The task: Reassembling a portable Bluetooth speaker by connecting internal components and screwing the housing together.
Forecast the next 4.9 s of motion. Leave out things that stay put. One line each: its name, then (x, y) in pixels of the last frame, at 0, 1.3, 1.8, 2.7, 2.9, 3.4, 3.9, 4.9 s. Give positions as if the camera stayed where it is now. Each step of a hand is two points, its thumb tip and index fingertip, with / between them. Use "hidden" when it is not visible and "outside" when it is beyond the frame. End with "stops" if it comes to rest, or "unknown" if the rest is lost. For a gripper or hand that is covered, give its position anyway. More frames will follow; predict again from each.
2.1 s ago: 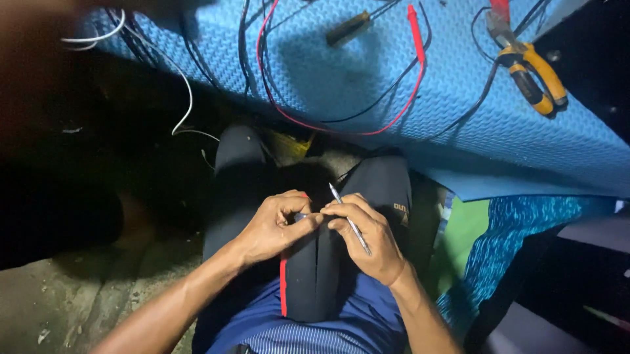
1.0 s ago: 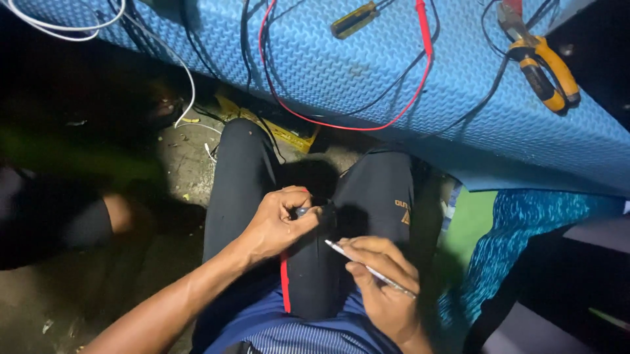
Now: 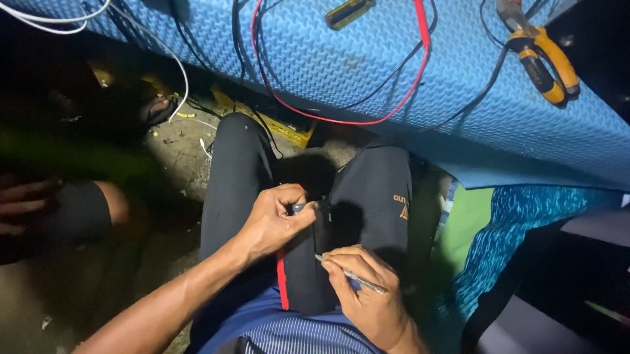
black cylindrical speaker with red strap: (307, 256) (273, 243) (258, 239) (269, 235) (262, 236) (269, 241) (257, 243) (253, 250)
thin metal pry tool: (350, 274) (312, 251) (289, 222) (302, 221) (303, 232) (304, 225) (309, 240) (306, 243)
left hand: (312, 207)/(285, 215) (244, 195)/(222, 224) (224, 203)/(215, 222) (273, 253)/(266, 209) (256, 220)/(255, 195) (258, 235)/(256, 205) (222, 241)/(221, 249) (221, 248)/(220, 266)
right hand: (330, 264)/(327, 261) (293, 250)/(289, 253) (268, 229)/(272, 236) (282, 228)/(282, 232) (284, 235)/(281, 240) (287, 231)/(286, 238) (286, 243)/(288, 245) (284, 244)/(286, 253)

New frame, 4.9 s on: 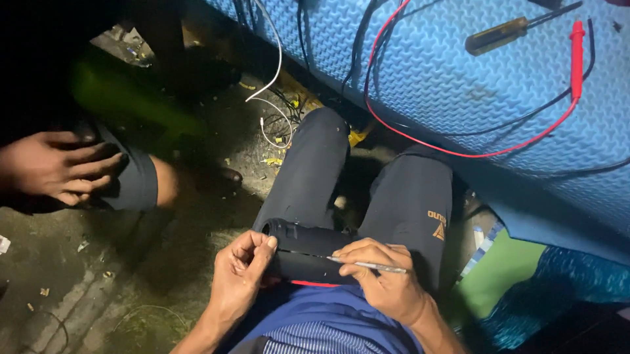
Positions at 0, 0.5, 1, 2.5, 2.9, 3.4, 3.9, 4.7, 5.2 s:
black cylindrical speaker with red strap: (307, 254) (299, 262) (293, 264) (301, 271) (304, 270) (307, 272) (304, 273) (344, 273) (325, 269)
thin metal pry tool: (367, 265) (348, 266) (339, 273) (345, 277) (352, 277) (353, 277) (344, 270) (316, 263) (301, 258)
screwdriver with yellow-black handle: (521, 28) (521, 28) (521, 28) (521, 28) (521, 28) (521, 28) (521, 28) (521, 28) (502, 53)
left hand: (273, 240)/(268, 257) (266, 248)/(258, 276) (270, 247)/(257, 279) (278, 248)/(257, 285) (282, 248)/(256, 284) (284, 247)/(260, 282) (277, 247)/(247, 269) (335, 277)/(360, 248) (315, 273)/(329, 261)
right hand: (344, 259)/(344, 270) (321, 268)/(321, 270) (313, 278)/(315, 280) (321, 274)/(324, 283) (329, 276)/(330, 284) (332, 273)/(333, 283) (325, 271)/(327, 281) (379, 247)/(376, 249) (529, 54)/(505, 27)

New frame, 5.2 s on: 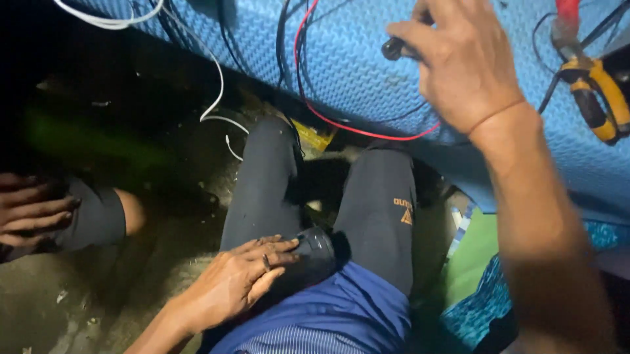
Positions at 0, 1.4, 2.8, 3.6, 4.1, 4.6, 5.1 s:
black cylindrical speaker with red strap: (290, 269) (289, 256) (357, 220) (357, 220) (363, 223) (339, 243) (339, 244)
thin metal pry tool: (266, 264) (243, 234) (326, 182) (389, 212) hidden hidden hidden
screwdriver with yellow-black handle: (406, 47) (348, 232) (457, 232) (433, 222) (420, 217) hidden hidden
left hand: (280, 275)/(294, 262) (264, 249)/(286, 230) (337, 195)/(349, 173) (362, 235)/(370, 206) (359, 262)/(357, 196) (343, 246)/(320, 212) (330, 289)/(334, 256)
right hand: (426, 45)/(396, 26) (327, 247)/(334, 237) (468, 239)/(466, 231) (386, 210)/(380, 218) (402, 214)/(409, 198) (338, 310)/(351, 255) (334, 300)/(347, 262)

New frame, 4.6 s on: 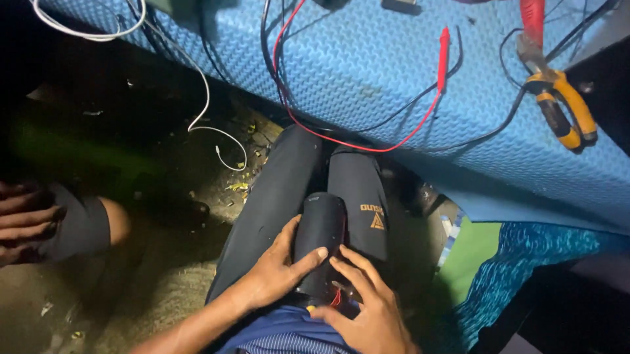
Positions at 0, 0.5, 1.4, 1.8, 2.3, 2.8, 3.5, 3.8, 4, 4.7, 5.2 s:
black cylindrical speaker with red strap: (320, 248) (320, 249) (317, 249) (317, 250) (317, 251) (316, 250) (314, 253) (311, 259) (310, 261) (312, 262) (317, 266)
thin metal pry tool: hidden hidden hidden hidden hidden hidden (402, 227) (354, 210) (325, 218) (283, 219) (286, 223)
screwdriver with yellow-black handle: hidden hidden hidden hidden hidden hidden (399, 246) (379, 202) (352, 198) (335, 199) (338, 210)
left hand: (323, 251)/(303, 218) (309, 294)/(313, 261) (295, 300)/(316, 284) (293, 302)/(316, 287) (292, 297)/(315, 284) (291, 298)/(306, 289) (288, 304)/(306, 291) (290, 306)/(306, 290) (292, 308)/(305, 290) (300, 305)/(305, 289) (299, 303)/(305, 288)
right hand: (317, 316)/(331, 260) (315, 305)/(328, 267) (322, 309)/(330, 279) (318, 312)/(327, 280) (316, 314)/(326, 277) (316, 311)/(328, 273) (400, 224)/(393, 214) (359, 192)/(361, 198) (325, 202)/(327, 201) (282, 208)/(285, 196) (280, 218)/(286, 208)

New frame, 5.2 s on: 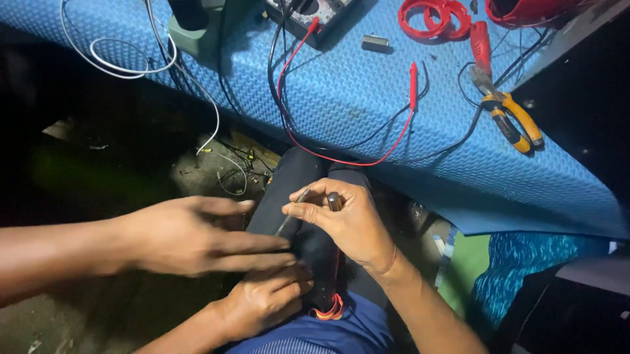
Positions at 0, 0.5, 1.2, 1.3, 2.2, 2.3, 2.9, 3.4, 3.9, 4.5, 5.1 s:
screwdriver with yellow-black handle: (335, 203) (339, 242) (368, 292) (373, 299) (362, 321) (362, 321) (362, 323) (362, 326) stops
left hand: (302, 299)/(307, 284) (300, 298)/(299, 282) (307, 300)/(296, 285) (305, 299)/(300, 282) (314, 280)/(318, 267) (316, 277)/(320, 266) (311, 262)/(291, 256) (303, 238)/(314, 241) (300, 240)/(300, 243) (306, 263)/(310, 250) (301, 272)/(307, 258)
right hand: (286, 210)/(291, 203) (323, 236)/(309, 217) (306, 306)/(314, 260) (306, 315)/(315, 264) (317, 322)/(324, 289) (317, 324)/(323, 295) (317, 320)/(324, 282) (316, 322)/(324, 287) (316, 332)/(324, 285) (316, 326)/(323, 304) (315, 328)/(322, 296)

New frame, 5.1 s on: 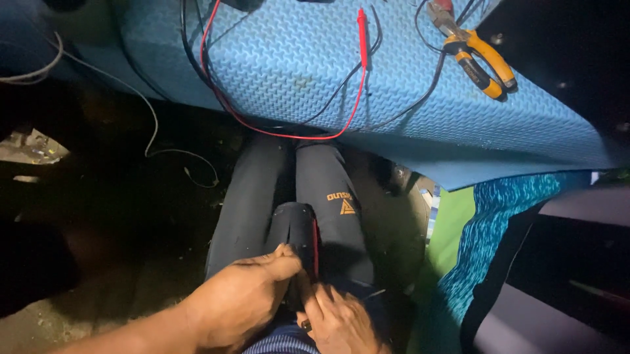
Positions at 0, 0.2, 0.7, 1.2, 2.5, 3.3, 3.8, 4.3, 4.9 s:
black cylindrical speaker with red strap: (298, 251) (300, 252) (299, 255) (295, 258) (294, 267) (280, 240) (284, 238) (289, 242) (292, 242)
thin metal pry tool: hidden hidden hidden hidden (262, 263) (240, 281) (248, 283) (257, 284) (261, 283)
screwdriver with yellow-black handle: (345, 309) (345, 307) (346, 309) (349, 309) (357, 313) (360, 237) (355, 231) (360, 236) (360, 237)
left hand: (273, 266)/(277, 250) (273, 293)/(261, 268) (265, 310)/(256, 286) (280, 310)/(283, 285) (296, 219)/(282, 219) (283, 209)/(284, 176) (279, 207)/(289, 180) (285, 205)/(300, 184) (289, 206)/(303, 186)
right hand: (301, 315)/(303, 283) (300, 315)/(302, 278) (299, 316)/(304, 274) (298, 323)/(302, 271) (293, 313)/(287, 296) (367, 250)/(369, 236) (368, 239)/(365, 225) (371, 241)/(364, 227) (365, 249)/(357, 226)

